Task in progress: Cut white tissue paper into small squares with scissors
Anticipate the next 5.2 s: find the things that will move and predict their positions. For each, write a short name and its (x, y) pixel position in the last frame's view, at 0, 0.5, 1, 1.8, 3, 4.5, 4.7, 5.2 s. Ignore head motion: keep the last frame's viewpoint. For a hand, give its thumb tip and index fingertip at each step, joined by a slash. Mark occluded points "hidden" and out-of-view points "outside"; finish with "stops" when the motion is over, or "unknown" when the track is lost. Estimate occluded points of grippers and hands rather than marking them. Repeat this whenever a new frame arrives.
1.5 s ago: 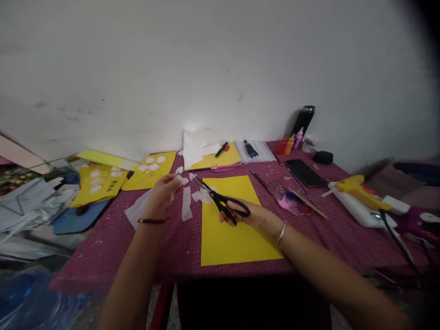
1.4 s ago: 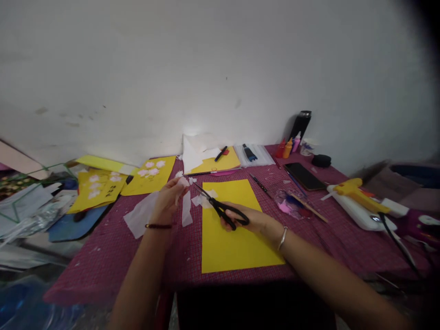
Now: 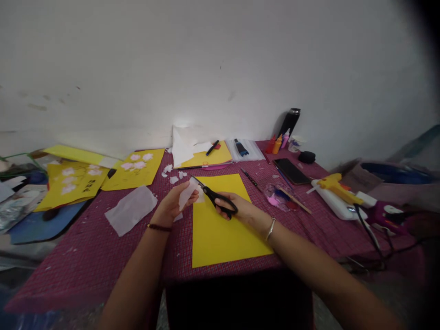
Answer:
white tissue strip: (187, 193) (179, 182) (188, 188) (186, 188) (189, 188) (193, 193) (188, 190) hidden
left hand: (193, 184)/(193, 188) (184, 183)/(181, 185) (191, 188)/(190, 191) (191, 186)/(189, 189) (189, 190)/(184, 192) (192, 189)/(187, 193) (189, 186)/(187, 189) (179, 190)/(177, 192)
right hand: (214, 201)/(212, 203) (217, 202)/(215, 206) (213, 209)/(210, 207) (216, 207)/(214, 208) (213, 204)/(214, 204) (211, 212)/(208, 206) (211, 210)/(211, 205) (223, 189)/(216, 197)

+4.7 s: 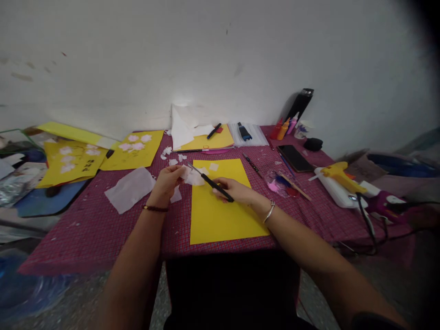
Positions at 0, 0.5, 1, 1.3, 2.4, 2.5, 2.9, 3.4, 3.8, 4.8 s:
black-handled scissors: (211, 182) (215, 172) (212, 177) (209, 181) (206, 188) (205, 188) (206, 183) (208, 183) (208, 183) (214, 180)
white tissue strip: (176, 192) (176, 192) (177, 174) (164, 171) (168, 168) (170, 169) (193, 173) (197, 170) (197, 171) (196, 164)
left hand: (188, 169)/(186, 172) (177, 172)/(175, 174) (178, 184)/(172, 184) (170, 170)/(168, 172) (168, 161)/(161, 158) (168, 161)/(162, 158) (184, 166)/(178, 163) (185, 166)/(180, 161) (186, 166)/(181, 161) (186, 171)/(183, 171)
right hand: (209, 193)/(209, 188) (222, 172)/(215, 181) (217, 181)/(212, 187) (216, 186)/(210, 191) (215, 194)/(210, 200) (214, 194)/(209, 199) (209, 190)/(208, 192) (211, 189)/(209, 192) (211, 189)/(210, 193) (214, 187)/(213, 188)

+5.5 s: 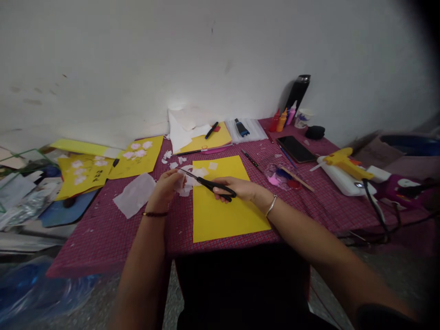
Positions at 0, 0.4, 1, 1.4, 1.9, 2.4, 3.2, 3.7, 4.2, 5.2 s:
black-handled scissors: (208, 184) (208, 184) (210, 183) (213, 178) (208, 185) (208, 185) (211, 178) (209, 177) (228, 165) (230, 165)
white tissue strip: (186, 175) (186, 176) (185, 178) (185, 171) (179, 167) (186, 171) (179, 174) (183, 171) hidden hidden
pile of small cut tissue squares: (195, 176) (195, 176) (195, 176) (195, 176) (195, 176) (195, 176) (195, 176) (195, 176) (198, 176) (212, 165)
left hand: (185, 175)/(183, 179) (186, 177)/(186, 181) (186, 174)/(185, 178) (185, 176)/(180, 178) (181, 171)/(178, 174) (189, 174)/(184, 178) (184, 174)/(181, 172) (185, 176)/(185, 170) (196, 175)/(187, 168) (212, 166)/(212, 162)
right hand: (212, 191)/(208, 191) (210, 190)/(209, 192) (209, 189)/(210, 190) (210, 183)/(213, 185) (209, 192)/(211, 192) (207, 192)/(209, 192) (218, 177)/(212, 186) (219, 173)/(211, 185) (228, 158)/(227, 168) (227, 158)/(228, 168)

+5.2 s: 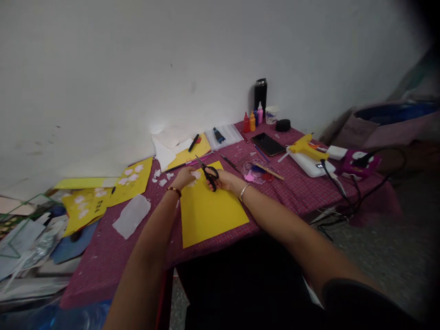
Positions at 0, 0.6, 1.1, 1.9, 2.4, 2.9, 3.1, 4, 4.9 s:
pile of small cut tissue squares: (196, 175) (177, 178) (175, 200) (140, 186) (151, 162) (152, 166) stops
crumpled white tissue scraps: (156, 175) (156, 175) (156, 175) (156, 175) (156, 175) (156, 175) (157, 173) (170, 175) (136, 182)
left hand: (196, 176)/(196, 173) (181, 179)/(181, 179) (174, 207)/(177, 204) (140, 188)/(140, 188) (151, 166)/(153, 166) (150, 165)/(148, 164) (156, 172)/(156, 173) (172, 176)/(173, 175) (142, 177)/(138, 177)

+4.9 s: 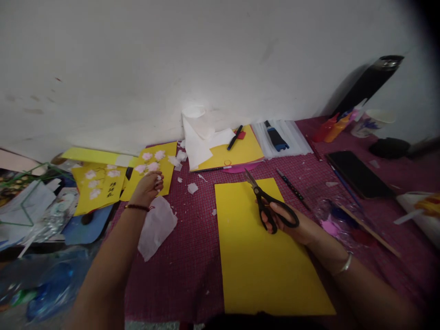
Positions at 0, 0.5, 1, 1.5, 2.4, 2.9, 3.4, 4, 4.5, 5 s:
black-handled scissors: (264, 199) (264, 198) (264, 200) (264, 199) (265, 198) (265, 200) (266, 201) (264, 200) (267, 204) (272, 210)
white tissue sheet: (157, 226) (157, 226) (157, 226) (157, 226) (157, 226) (157, 226) (157, 226) (157, 226) (181, 228) (219, 231)
crumpled white tissue scraps: (158, 181) hidden hidden hidden hidden (143, 210) hidden hidden (120, 223) (120, 223)
left hand: (165, 174)/(161, 175) (182, 176)/(179, 180) (186, 186)/(182, 187) (201, 175)/(200, 175) (215, 214)/(215, 214) (159, 199)/(150, 208) (123, 210)/(124, 207) (133, 211)/(129, 210) unknown
right hand: (269, 203)/(260, 207) (269, 204)/(262, 211) (269, 204)/(262, 210) (269, 204)/(261, 205) (269, 204)/(263, 209) (269, 205)/(264, 209) (269, 205)/(261, 205) (268, 205)/(262, 207) (262, 211)/(258, 200) (284, 222)/(281, 205)

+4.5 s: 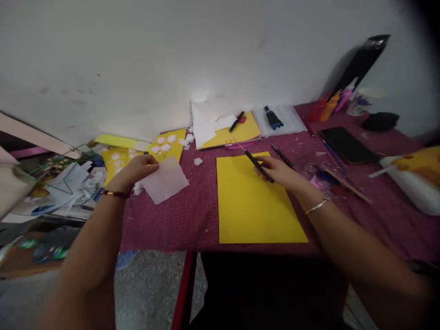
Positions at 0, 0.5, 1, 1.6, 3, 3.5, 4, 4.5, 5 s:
black-handled scissors: (257, 165) (263, 174) (268, 174) stops
white tissue sheet: (187, 180) (215, 176) (248, 221) (254, 228) (251, 226) stops
right hand: (252, 169)/(250, 164) (272, 182)/(271, 170) (280, 241)/(254, 226) (281, 237)/(277, 241) (279, 222)/(273, 205) (279, 222)/(272, 204) (278, 222)/(271, 204) (277, 242)/(264, 227) (290, 258)/(273, 241)

